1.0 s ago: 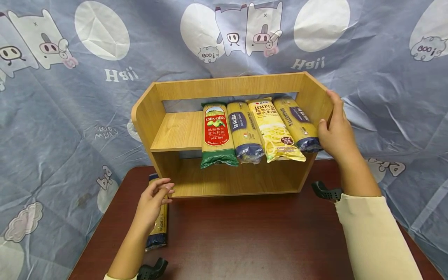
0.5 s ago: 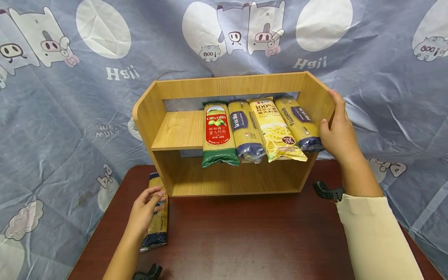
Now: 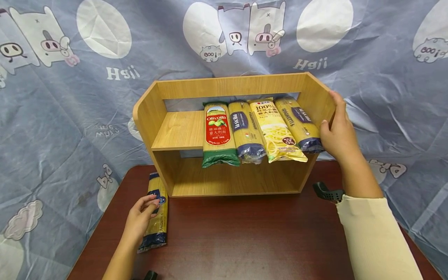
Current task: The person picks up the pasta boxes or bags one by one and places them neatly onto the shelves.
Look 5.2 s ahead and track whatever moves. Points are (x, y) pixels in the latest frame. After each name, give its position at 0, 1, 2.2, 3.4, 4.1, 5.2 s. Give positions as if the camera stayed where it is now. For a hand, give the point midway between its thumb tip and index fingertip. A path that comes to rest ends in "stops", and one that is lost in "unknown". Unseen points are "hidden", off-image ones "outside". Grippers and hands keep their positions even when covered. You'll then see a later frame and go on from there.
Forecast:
blue and yellow La Sicilia spaghetti bag: (156, 212) (155, 211) (153, 211) (152, 211) (151, 208) (147, 201)
left hand: (161, 198) (155, 212) (152, 219) (156, 215) (155, 214) (151, 211)

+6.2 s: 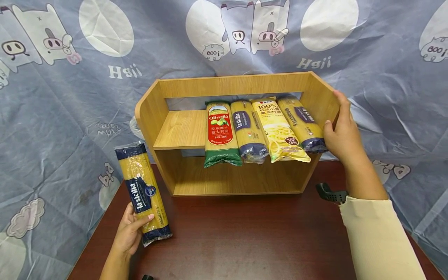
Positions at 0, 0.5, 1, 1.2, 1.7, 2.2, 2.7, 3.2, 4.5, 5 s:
blue and yellow La Sicilia spaghetti bag: (143, 194) (141, 192) (146, 189) (150, 185) (164, 179) (172, 177) (175, 178) (178, 175) (182, 162) (183, 154)
left hand: (152, 207) (152, 205) (157, 204) (161, 202) (173, 197) (179, 194) (181, 191) (182, 187) (181, 166) (179, 158)

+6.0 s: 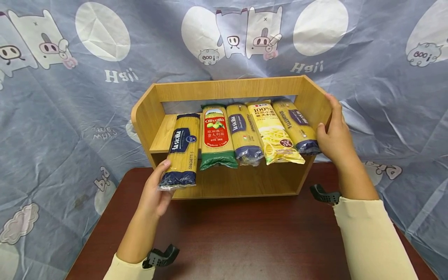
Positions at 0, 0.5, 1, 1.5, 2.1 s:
blue and yellow La Sicilia spaghetti bag: (182, 149) (184, 148) (185, 146) (187, 139) (188, 136)
left hand: (177, 159) (174, 168) (179, 165) (182, 156) (183, 153)

